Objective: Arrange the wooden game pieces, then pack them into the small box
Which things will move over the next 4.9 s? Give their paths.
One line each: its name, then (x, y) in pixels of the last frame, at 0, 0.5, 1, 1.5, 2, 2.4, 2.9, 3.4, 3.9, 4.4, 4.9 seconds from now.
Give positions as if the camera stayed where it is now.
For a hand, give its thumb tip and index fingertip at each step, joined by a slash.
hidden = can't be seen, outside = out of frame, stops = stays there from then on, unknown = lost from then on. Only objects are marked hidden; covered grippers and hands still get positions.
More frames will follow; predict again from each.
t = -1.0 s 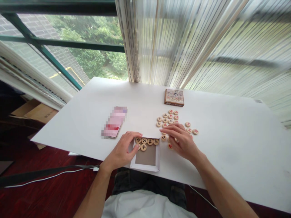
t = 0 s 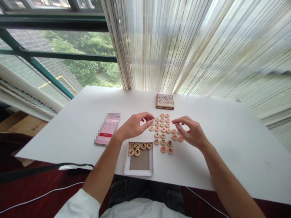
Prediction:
round wooden piece with black character: (156, 142) (156, 142) (154, 141) (153, 141) (156, 141) (158, 140) (158, 138) (156, 137) (155, 135) stops
left hand: (153, 122)/(155, 121) (147, 129)/(149, 129) (149, 142)/(151, 142) (147, 144)/(149, 145) (145, 143)/(148, 144) (146, 142)/(148, 143) (151, 139)/(153, 138) (156, 138)/(157, 139) (155, 139)/(156, 132) (155, 139)/(155, 133) (148, 139)/(149, 134)
right hand: (176, 125)/(172, 123) (160, 145)/(156, 144) (157, 144)/(155, 143) (156, 144)/(153, 145) (157, 146)/(153, 146) (160, 143)/(156, 138) (160, 142)/(155, 137) (157, 142)/(154, 136) (159, 140)/(156, 136) (159, 138)/(158, 134) (161, 138)/(156, 135)

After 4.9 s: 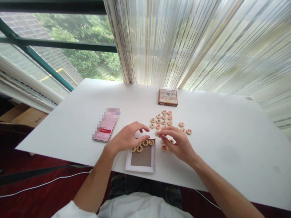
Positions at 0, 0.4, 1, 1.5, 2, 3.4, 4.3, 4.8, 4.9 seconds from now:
round wooden piece with black character: (158, 133) (158, 134) (152, 140) (149, 144) (146, 148) stops
left hand: (149, 137)/(150, 132) (140, 150)/(143, 136) (140, 149)/(144, 139) (133, 152)/(144, 139) (134, 152)/(143, 139) (143, 153)/(144, 151) (141, 153)/(142, 145) (137, 151)/(140, 144) (136, 151)/(140, 144)
right hand: (163, 136)/(157, 133) (161, 137)/(156, 133) (157, 142)/(150, 139) (153, 149)/(144, 147) (146, 151)/(146, 151) (154, 145)/(145, 145) (155, 149)/(147, 151) (154, 153)/(147, 155) (153, 152)/(147, 155)

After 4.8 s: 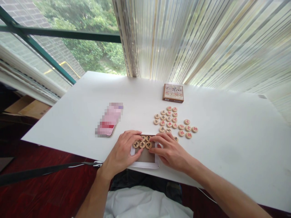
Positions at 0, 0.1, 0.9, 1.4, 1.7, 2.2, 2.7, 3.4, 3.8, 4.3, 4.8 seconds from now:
round wooden piece with black character: (156, 122) (156, 122) (156, 122) (156, 122) (156, 122) (156, 122) (156, 122) (156, 122) (156, 122) (163, 135) (161, 135)
left hand: (140, 147)/(143, 140) (140, 147)/(143, 140) (145, 148)/(146, 139) (149, 148)/(150, 137) (149, 148)/(152, 138) (150, 147)/(155, 138) (157, 123)/(160, 120) (158, 125)/(158, 124) (157, 125)/(158, 122) (163, 139)/(163, 135) (161, 141)/(161, 133)
right hand: (157, 150)/(150, 152) (157, 149)/(150, 151) (156, 148)/(152, 151) (171, 133)/(168, 138) (178, 127)/(173, 131) (186, 123)/(179, 125) (181, 124)/(176, 127) (179, 127)/(173, 129) (178, 127)/(172, 127) (166, 138)/(167, 134) (163, 141)/(164, 136)

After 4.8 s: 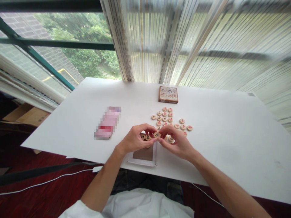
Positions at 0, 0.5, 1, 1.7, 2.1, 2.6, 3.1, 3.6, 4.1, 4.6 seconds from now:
round wooden piece with black character: (157, 134) (156, 135) (159, 135) (163, 133) (161, 133) (160, 132) (160, 132) (159, 134) (157, 138) (157, 137)
left hand: (157, 140)/(157, 132) (155, 140)/(157, 133) (148, 144)/(151, 133) (147, 145)/(151, 136) (147, 145)/(151, 136) (147, 145)/(151, 136) (147, 146)/(151, 136) (148, 144)/(150, 135) (156, 139)/(155, 134) (155, 137)/(155, 134)
right hand: (159, 140)/(159, 134) (160, 140)/(156, 136) (162, 136)/(157, 132) (161, 136)/(159, 133) (162, 134)/(156, 131) (161, 136)/(156, 130) (161, 135)/(155, 128) (159, 139)/(156, 131) (158, 142)/(155, 136) (159, 142)/(156, 135)

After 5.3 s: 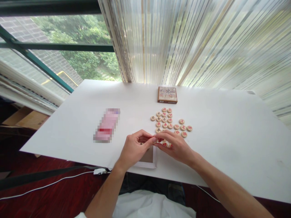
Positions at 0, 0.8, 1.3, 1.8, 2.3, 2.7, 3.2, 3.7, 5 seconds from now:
round wooden piece with black character: (156, 140) (154, 138) (153, 142) (153, 144) stops
left hand: (157, 139)/(154, 139) (155, 142)/(154, 135) (151, 146)/(153, 141) (151, 146)/(154, 141) (153, 148)/(156, 143) (152, 149)/(156, 142) (153, 148)/(154, 142) (145, 147)/(148, 139) (135, 135)/(138, 132)
right hand: (158, 145)/(154, 139) (158, 142)/(153, 135) (157, 146)/(152, 141) (156, 147)/(154, 143) (160, 139)/(157, 135) (161, 138)/(157, 135) (160, 149)/(157, 149) (159, 149)/(156, 150) (171, 142)/(168, 142)

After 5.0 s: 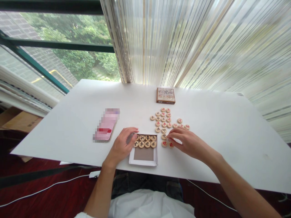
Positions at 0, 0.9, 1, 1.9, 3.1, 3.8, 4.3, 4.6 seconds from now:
round wooden piece with black character: (171, 137) (181, 146) (181, 146) (143, 150) (140, 154) (140, 153) (136, 150) (136, 150)
left hand: (136, 135)/(139, 131) (134, 134)/(138, 131) (133, 133)/(138, 131) (142, 149)/(142, 145) (140, 160)/(142, 149) (138, 157)/(142, 150) (134, 154)/(138, 145) (134, 154)/(139, 148)
right hand: (171, 140)/(167, 140) (186, 151)/(184, 150) (185, 151)/(183, 151) (146, 156)/(145, 151) (146, 158)/(140, 155) (144, 158)/(139, 155) (145, 157)/(139, 155) (147, 156)/(138, 153)

